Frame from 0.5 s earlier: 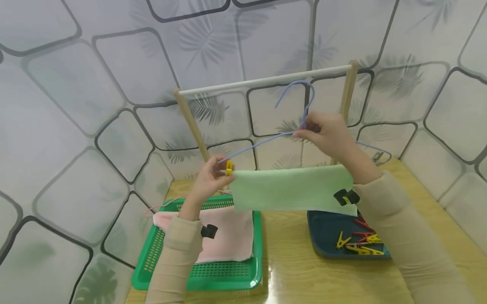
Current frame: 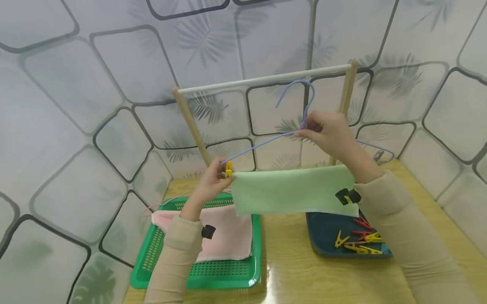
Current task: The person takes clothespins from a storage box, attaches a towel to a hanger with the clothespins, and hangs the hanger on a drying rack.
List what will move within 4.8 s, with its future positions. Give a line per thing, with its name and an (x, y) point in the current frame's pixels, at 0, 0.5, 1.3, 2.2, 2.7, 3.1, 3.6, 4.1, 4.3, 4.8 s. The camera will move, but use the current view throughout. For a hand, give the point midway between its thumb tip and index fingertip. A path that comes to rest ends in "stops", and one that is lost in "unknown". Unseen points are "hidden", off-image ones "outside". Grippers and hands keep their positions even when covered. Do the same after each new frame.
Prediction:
light green towel: (295, 191) (295, 193) (287, 194) (287, 194) (277, 194) (272, 196) (274, 196) (274, 197) (274, 197) (278, 197)
blue wire hanger: (304, 129) (303, 131) (290, 141) (280, 140) (268, 139) (266, 140) (267, 140) (266, 142) (267, 143) (273, 144)
yellow clothespin: (228, 170) (227, 172) hidden (215, 182) (204, 180) (200, 180) (201, 179) (202, 180) (203, 180) (208, 181)
gray clothespin: (378, 155) (375, 156) (363, 160) (351, 158) (346, 157) (342, 165) (343, 166) (343, 165) (342, 163) hidden
left hand: (233, 172) (232, 174) (253, 156) (274, 145) (263, 143) (260, 144) (261, 145) (260, 146) (261, 146) (266, 148)
right hand: (301, 133) (300, 135) (287, 144) (309, 145) (339, 155) (334, 163) (336, 166) (337, 163) (337, 157) (316, 155)

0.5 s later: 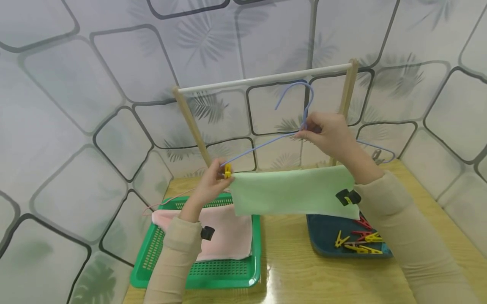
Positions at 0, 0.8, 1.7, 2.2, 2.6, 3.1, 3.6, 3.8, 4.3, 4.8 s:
light green towel: (295, 193) (287, 194) (287, 194) (277, 193) (272, 195) (274, 196) (274, 196) (274, 197) (278, 197) (279, 202)
blue wire hanger: (304, 131) (291, 141) (280, 140) (268, 138) (266, 140) (267, 140) (266, 142) (267, 142) (273, 144) (271, 148)
yellow clothespin: (228, 171) hidden (215, 181) (204, 180) (200, 180) (201, 179) (202, 179) (203, 179) (208, 180) (208, 179)
gray clothespin: (376, 155) (363, 159) (351, 158) (346, 157) (343, 164) (343, 165) (344, 165) (342, 163) hidden hidden
left hand: (232, 174) (253, 156) (274, 145) (263, 142) (260, 144) (261, 144) (260, 146) (261, 146) (266, 147) (262, 153)
right hand: (301, 134) (288, 144) (309, 145) (339, 154) (335, 163) (336, 166) (337, 163) (338, 157) (316, 155) (316, 159)

